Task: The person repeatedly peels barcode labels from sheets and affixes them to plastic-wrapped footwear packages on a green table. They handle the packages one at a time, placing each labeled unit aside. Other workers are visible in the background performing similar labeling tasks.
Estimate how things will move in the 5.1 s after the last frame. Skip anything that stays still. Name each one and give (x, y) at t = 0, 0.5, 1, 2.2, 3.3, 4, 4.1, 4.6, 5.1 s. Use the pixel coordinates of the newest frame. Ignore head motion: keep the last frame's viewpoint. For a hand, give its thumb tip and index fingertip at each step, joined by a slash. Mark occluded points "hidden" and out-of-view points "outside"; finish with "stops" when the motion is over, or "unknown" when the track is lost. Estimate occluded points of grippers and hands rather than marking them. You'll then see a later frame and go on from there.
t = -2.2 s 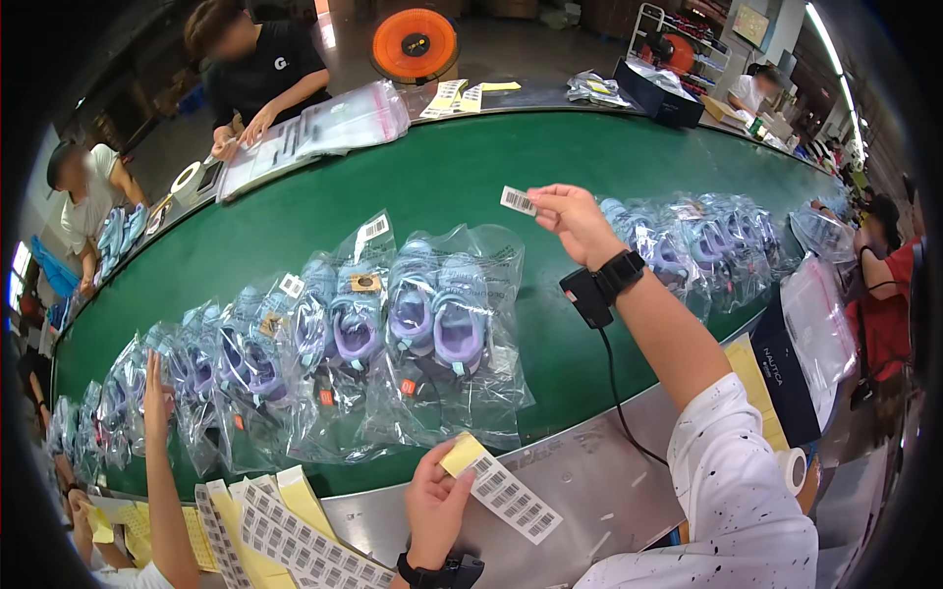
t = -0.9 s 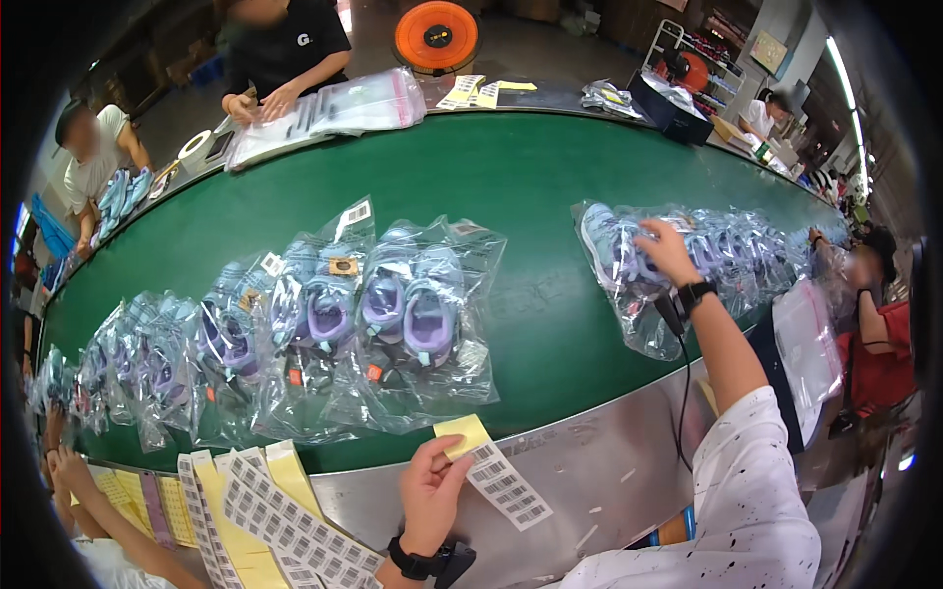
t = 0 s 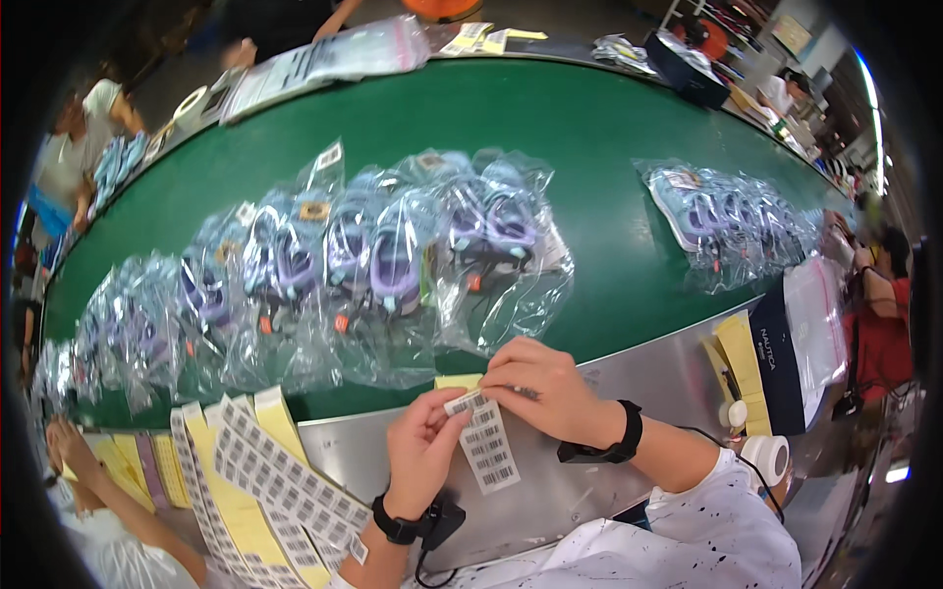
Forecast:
barcode label strip with yellow backing: (480, 434) (487, 429) (497, 425) (518, 416) (541, 401) (556, 399) (560, 397) (553, 388) (562, 380)
bagged pair of blue shoes: (681, 214) (681, 214) (681, 214) (681, 214) (604, 214) (587, 221) stops
white barcode sticker: (466, 402) (471, 400) (487, 395) (526, 145) stops
white barcode sticker: hidden hidden hidden hidden hidden (592, 375) (596, 371) (708, 284) (617, 161)
left hand: (464, 416)/(459, 390) (475, 410)/(470, 383) (485, 408)/(479, 380) (511, 417)/(488, 376) (529, 394)/(517, 366) (541, 396)/(531, 373) (550, 396)/(535, 368) (549, 388)/(522, 354) (556, 387)/(527, 352)
right hand: (491, 397)/(491, 385) (511, 392)/(505, 375) (523, 392)/(516, 376) (514, 151)/(509, 159) (624, 219)/(639, 186) (574, 377)/(575, 368) (582, 379)/(583, 371) (630, 289)/(635, 284) (587, 164)/(587, 167)

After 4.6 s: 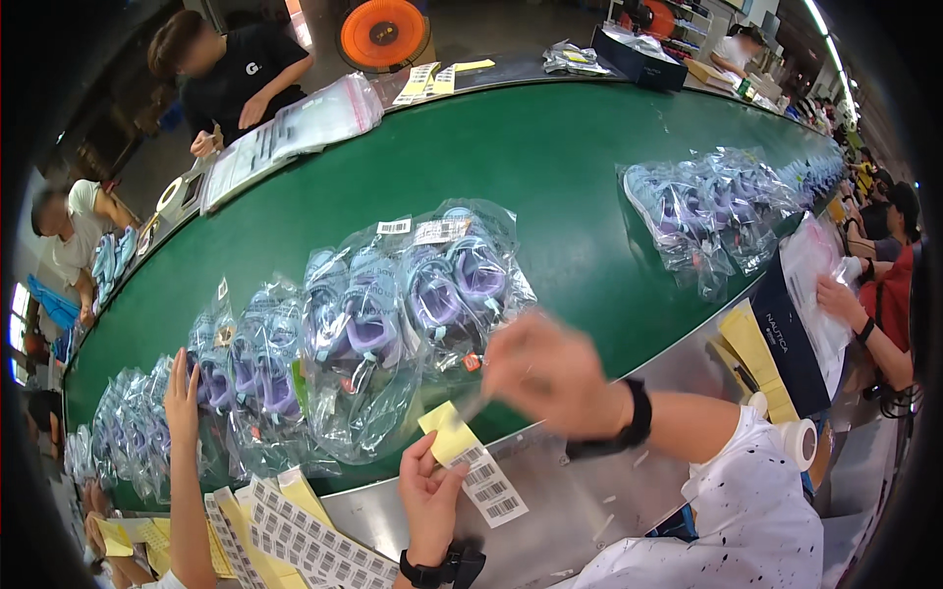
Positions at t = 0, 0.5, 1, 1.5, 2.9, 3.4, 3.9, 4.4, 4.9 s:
barcode label strip with yellow backing: (471, 464) (483, 454) (490, 451) (505, 439) (526, 428) (534, 419) (542, 414) (558, 409) (566, 404)
bagged pair of blue shoes: (660, 209) (660, 209) (660, 209) (663, 212) (578, 256) stops
white barcode sticker: (471, 403) (507, 203) (507, 209) stops
white barcode sticker: hidden hidden hidden hidden (597, 330) (660, 188) (641, 158) (670, 176) (640, 197)
left hand: (465, 465)/(436, 433) (475, 462)/(443, 430) (481, 460)/(447, 426) (497, 450)/(480, 423) (529, 444)/(503, 414) (541, 440)/(511, 409) (549, 435)/(520, 405) (564, 428)/(534, 400) (573, 424)/(544, 395)
right hand: (502, 367)/(507, 360) (507, 205)/(508, 208) (489, 224)/(501, 214) (657, 215)/(655, 200) (597, 314)/(595, 305) (628, 222)/(636, 199) (612, 205)/(623, 173) (647, 184)/(650, 184) (619, 200)/(618, 201)

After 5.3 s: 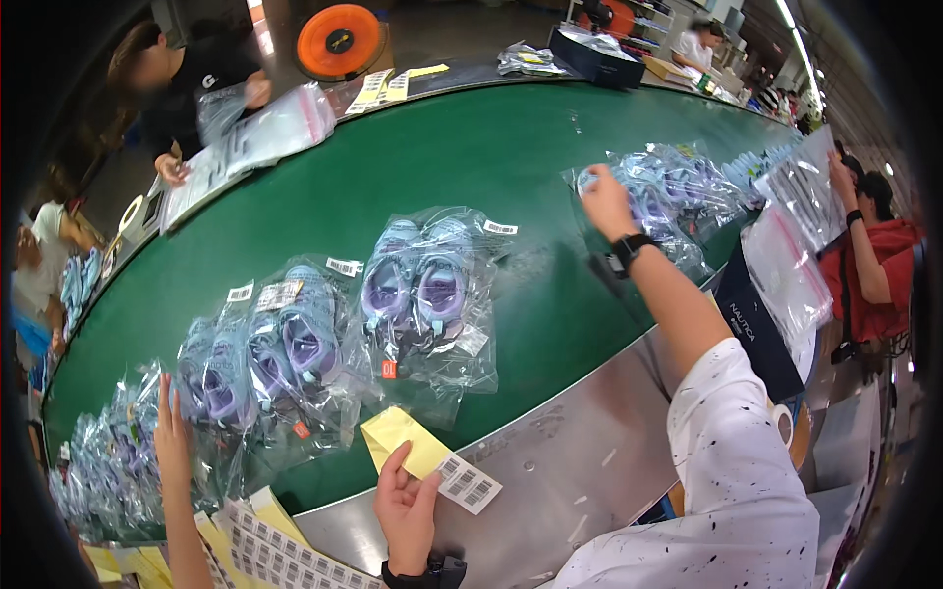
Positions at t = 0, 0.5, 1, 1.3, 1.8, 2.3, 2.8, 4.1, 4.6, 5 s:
barcode label strip with yellow backing: (430, 456) (432, 456) (423, 454) (424, 456) (432, 452) (441, 444) (440, 436) (454, 425) (464, 430) (472, 421)
bagged pair of blue shoes: (626, 209) (536, 269) (441, 277) stops
bagged pair of blue shoes: hidden (655, 193) (655, 193) (655, 193) (655, 193) (655, 193) (655, 193) (655, 193) (655, 193) (617, 201)
white barcode sticker: hidden hidden hidden (445, 477) (443, 480) (450, 469) (486, 449) (485, 191) (483, 199) (483, 199)
left hand: (434, 479)/(403, 446) (437, 476)/(420, 452) (433, 474)/(426, 454) (446, 478)/(442, 459) (462, 479)/(448, 452) (466, 469)/(454, 452) (474, 469)/(444, 438) (485, 454)/(458, 428) (489, 461)/(466, 429) (487, 449)/(485, 434)
right hand: (582, 193)/(586, 176) (496, 290)/(485, 264) (450, 431)/(444, 419) (468, 455)/(461, 447) (477, 457)/(476, 453) (484, 451)/(480, 441) (510, 403)/(506, 393) (480, 190)/(487, 191) (543, 178)/(553, 158) (607, 204)/(600, 192)

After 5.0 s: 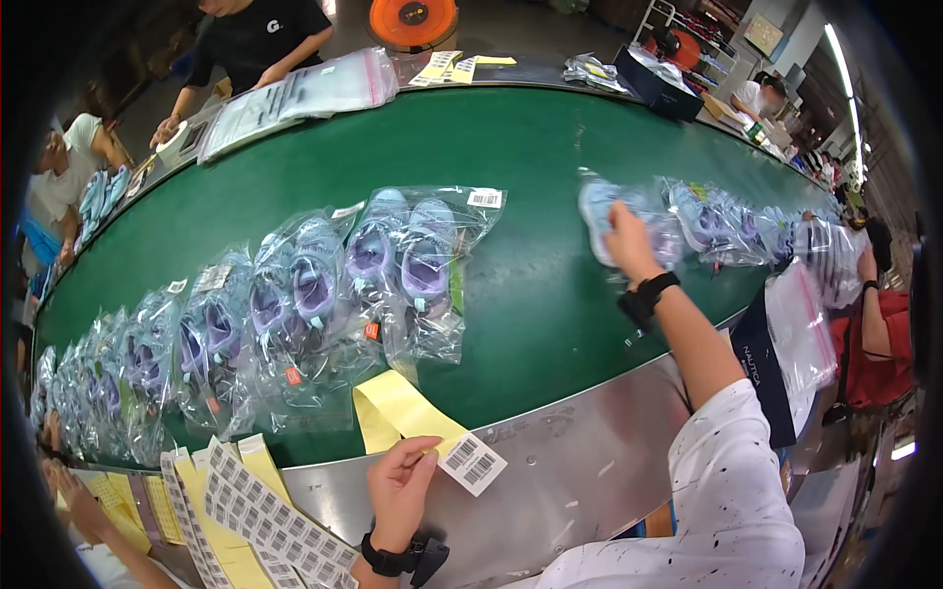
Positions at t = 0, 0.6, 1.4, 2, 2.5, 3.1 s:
barcode label strip with yellow backing: (424, 424) (440, 407) (441, 408) (452, 397) (460, 402) (470, 397)
bagged pair of blue shoes: (626, 225) (515, 245) stops
white barcode sticker: hidden hidden (476, 443) (549, 116) (586, 167) (542, 186)
left hand: (433, 456)/(435, 440) (450, 452)/(448, 432) (468, 452)/(462, 427) (480, 448)/(458, 409) (485, 450)/(465, 414) (490, 450)/(472, 414)
right hand: (616, 228)/(611, 214) (467, 441)/(486, 448) (499, 433)/(497, 425) (531, 177)/(561, 134) (576, 189)/(586, 174) (548, 184)/(553, 180)

